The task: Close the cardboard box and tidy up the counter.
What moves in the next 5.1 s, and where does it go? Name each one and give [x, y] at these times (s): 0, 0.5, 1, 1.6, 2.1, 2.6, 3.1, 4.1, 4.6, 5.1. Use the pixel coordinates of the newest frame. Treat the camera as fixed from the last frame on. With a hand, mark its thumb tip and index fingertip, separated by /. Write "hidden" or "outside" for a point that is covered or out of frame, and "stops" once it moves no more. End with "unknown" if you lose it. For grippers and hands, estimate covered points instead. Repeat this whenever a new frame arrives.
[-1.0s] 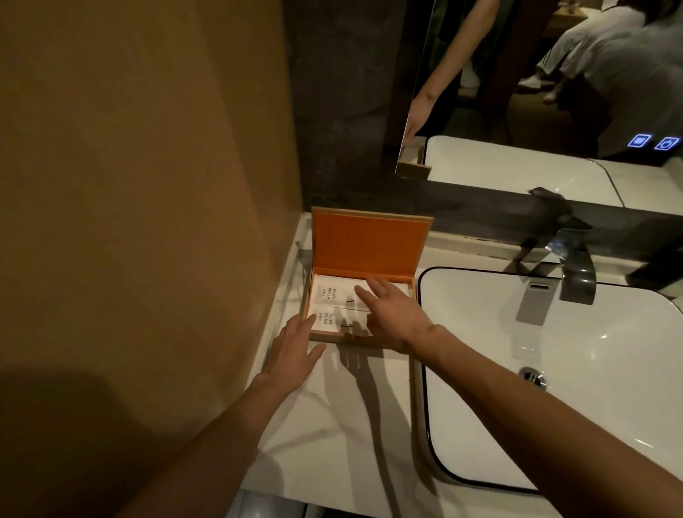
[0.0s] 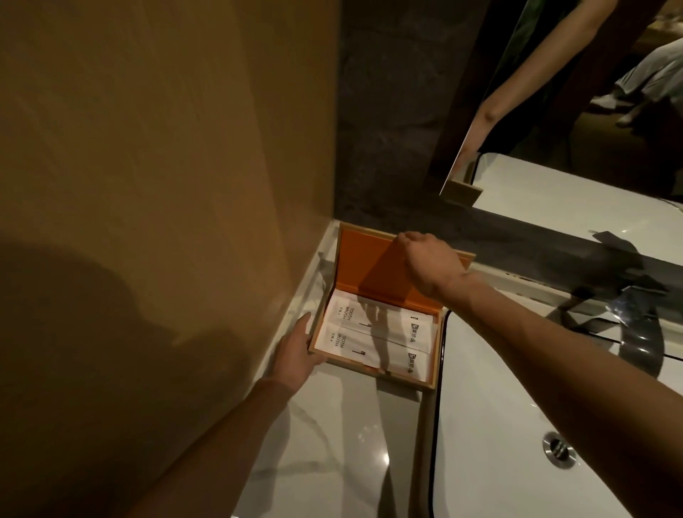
tan cardboard box with orange lining: [382, 315] [381, 325] [381, 326] [378, 332] [379, 334] [380, 331] [380, 331] [369, 296] [371, 281] [373, 268]
left hand: [327, 358]/[310, 314] [326, 357]/[307, 313] [326, 358]/[300, 312] [330, 361]/[302, 317] [329, 362]/[306, 319] [361, 368]/[359, 322] [358, 359]/[377, 330] [339, 324]/[368, 299] [339, 310]/[369, 283] [344, 301]/[369, 274]
right hand: [408, 265]/[398, 229] [405, 299]/[399, 287] [378, 373]/[373, 339] [377, 378]/[363, 339] [372, 379]/[361, 341] [387, 377]/[381, 338] [401, 383]/[397, 349] [386, 345]/[382, 311] [387, 326]/[383, 291] [385, 314]/[383, 279]

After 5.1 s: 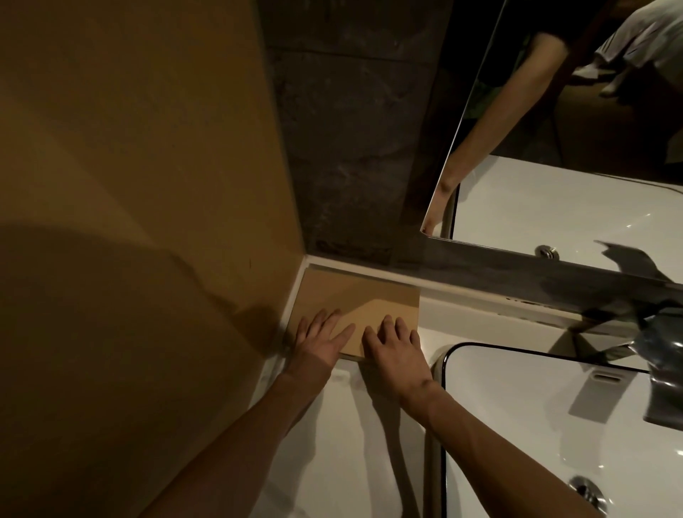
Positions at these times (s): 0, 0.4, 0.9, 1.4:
left hand: [327, 351]/[352, 316] [326, 343]/[354, 310] [347, 341]/[353, 309] [348, 384]/[351, 345]
right hand: [374, 366]/[368, 324] [373, 358]/[368, 317] [374, 363]/[368, 317] [376, 395]/[359, 351]

